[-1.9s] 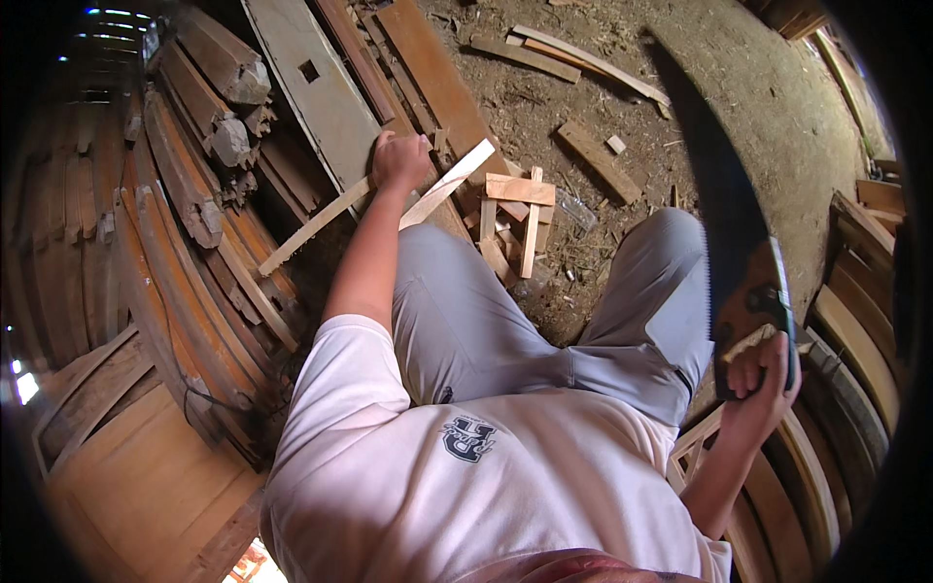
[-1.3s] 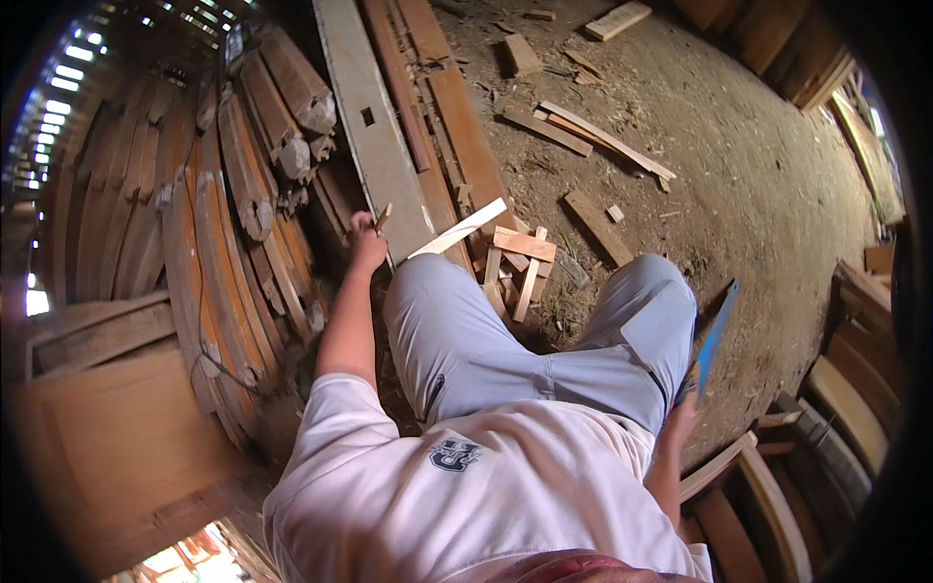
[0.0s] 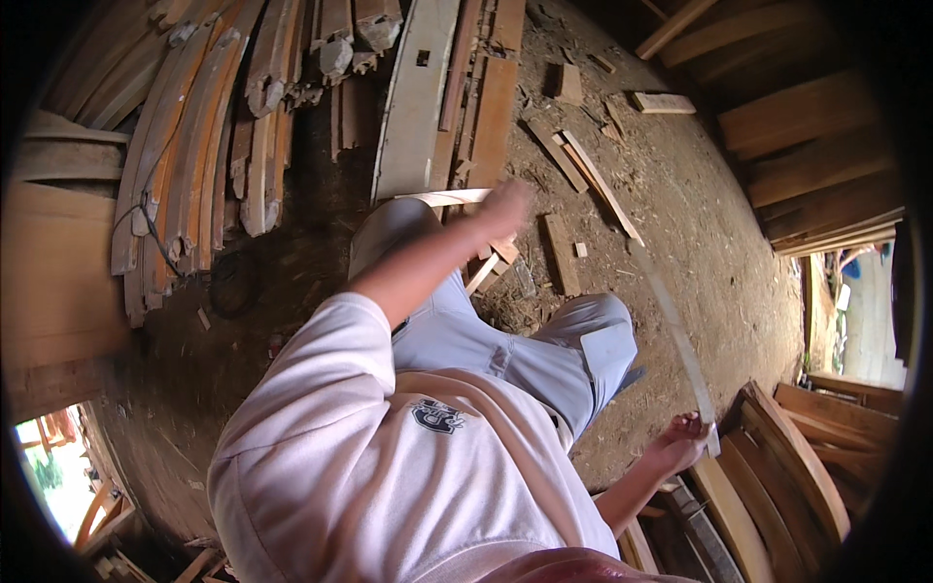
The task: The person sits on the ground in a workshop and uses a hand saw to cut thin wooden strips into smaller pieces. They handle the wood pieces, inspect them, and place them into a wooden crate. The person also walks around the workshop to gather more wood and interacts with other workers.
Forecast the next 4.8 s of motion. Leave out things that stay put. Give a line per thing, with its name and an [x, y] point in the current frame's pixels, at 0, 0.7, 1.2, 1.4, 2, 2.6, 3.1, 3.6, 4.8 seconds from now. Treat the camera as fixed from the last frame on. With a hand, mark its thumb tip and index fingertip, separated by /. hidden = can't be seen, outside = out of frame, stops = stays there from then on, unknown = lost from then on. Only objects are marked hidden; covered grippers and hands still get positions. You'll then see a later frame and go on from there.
long thin wooden strip: [678, 338] [667, 361] [609, 294] [589, 297] [735, 260] [620, 191] [602, 164] [597, 152] [640, 184]
shorter pale wooden strip: [445, 197] [513, 177] [611, 251] [627, 255] [625, 190] [590, 202] [567, 237] [566, 244] [597, 215]
left hand: [524, 213]/[526, 195] [499, 193]/[501, 180] [588, 263]/[596, 254] [608, 267]/[614, 261] [606, 194]/[609, 188] [594, 189]/[595, 210] [594, 189]/[591, 200] [597, 181]/[594, 190] [547, 259]/[537, 248]
right hand: [712, 425]/[704, 415] [713, 422]/[706, 406] [703, 250]/[682, 255] [702, 238]/[679, 243] [777, 278]/[769, 252] [584, 264]/[586, 227] [553, 294]/[580, 247] [542, 296]/[563, 255] [612, 260]/[620, 236]

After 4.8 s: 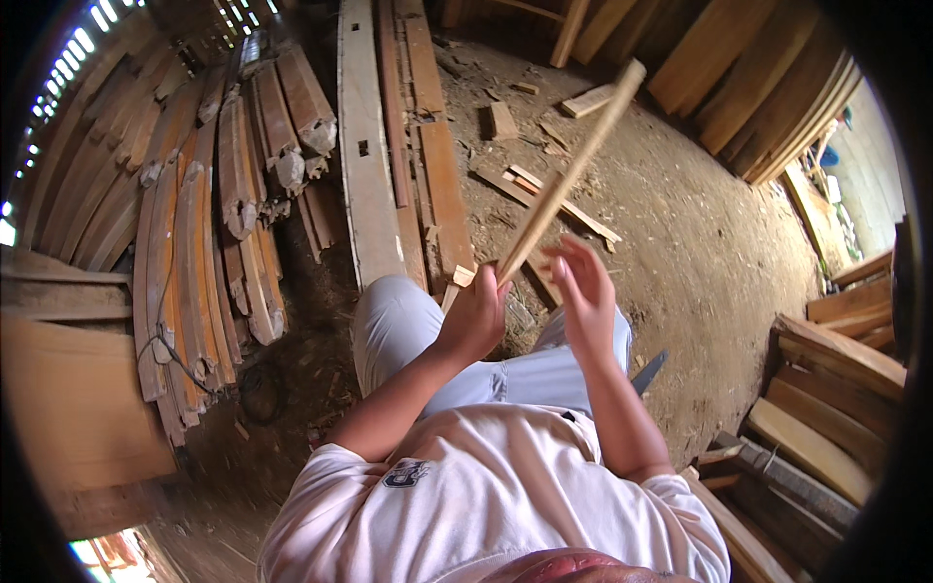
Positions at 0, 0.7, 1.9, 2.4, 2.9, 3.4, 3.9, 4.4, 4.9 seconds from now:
long thin wooden strip: [561, 187] [645, 290] [622, 175] [811, 166] [736, 137] [821, 166] [816, 157] [827, 170] [858, 191]
shorter pale wooden strip: [531, 230] [597, 310] [603, 168] [801, 154] [730, 129] [816, 158] [814, 151] [826, 164] [855, 183]
left hand: [506, 286]/[495, 280] [546, 337]/[545, 320] [614, 174]/[600, 179] [799, 151]/[787, 147] [734, 139]/[728, 136] [817, 159]/[809, 154] [816, 152]/[811, 146] [828, 163]/[825, 160] [853, 182]/[852, 176]
right hand: [555, 263]/[561, 239] [630, 276]/[618, 284] [778, 444]/[767, 456] [778, 382]/[768, 389] [884, 252]/[881, 254] [835, 325]/[830, 332] unknown

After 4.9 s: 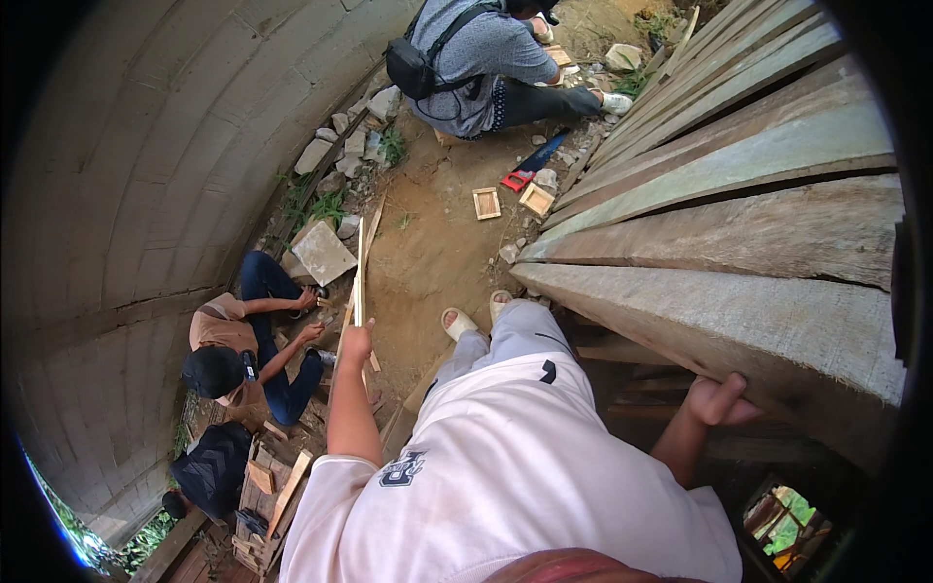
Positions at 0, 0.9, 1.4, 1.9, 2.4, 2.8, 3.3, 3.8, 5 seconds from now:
long thin wooden strip: [360, 277] [422, 280] [427, 291] [425, 283] [440, 289] [429, 293] [446, 286] [435, 294] [444, 289]
shorter pale wooden strip: [357, 303] [413, 300] [417, 309] [415, 300] [429, 305] [416, 309] [435, 300] [422, 311] [431, 304]
left hand: [371, 321]/[368, 338] [419, 319]/[412, 334] [421, 327]/[410, 341] [417, 321]/[406, 334] [427, 326]/[415, 334] [419, 329]/[408, 337] [435, 321]/[422, 328] [422, 332]/[410, 336] [430, 327]/[421, 334]
right hand: [736, 375]/[797, 364] [738, 419]/[773, 419] [735, 422]/[763, 421] [736, 422]/[761, 420] [738, 418]/[761, 415] [739, 419]/[758, 415] [742, 420]/[757, 415] [745, 414]/[757, 407] [752, 406]/[760, 395]

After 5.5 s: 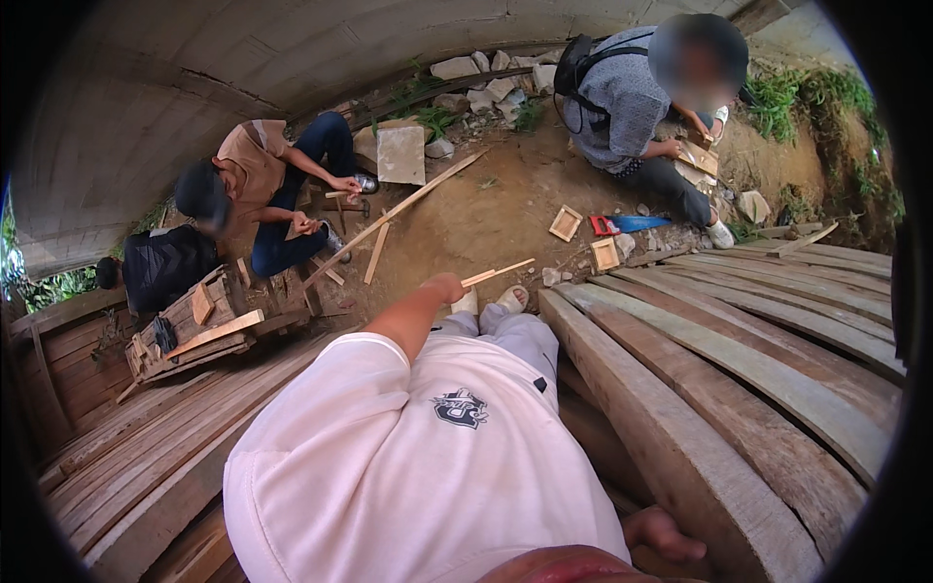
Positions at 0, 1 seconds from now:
long thin wooden strip: [491, 274] [465, 311]
shorter pale wooden strip: [475, 280] [428, 305]
left hand: [468, 292]/[454, 290] [466, 330]/[467, 325]
right hand: [702, 535]/[708, 525] [510, 336]/[515, 318]

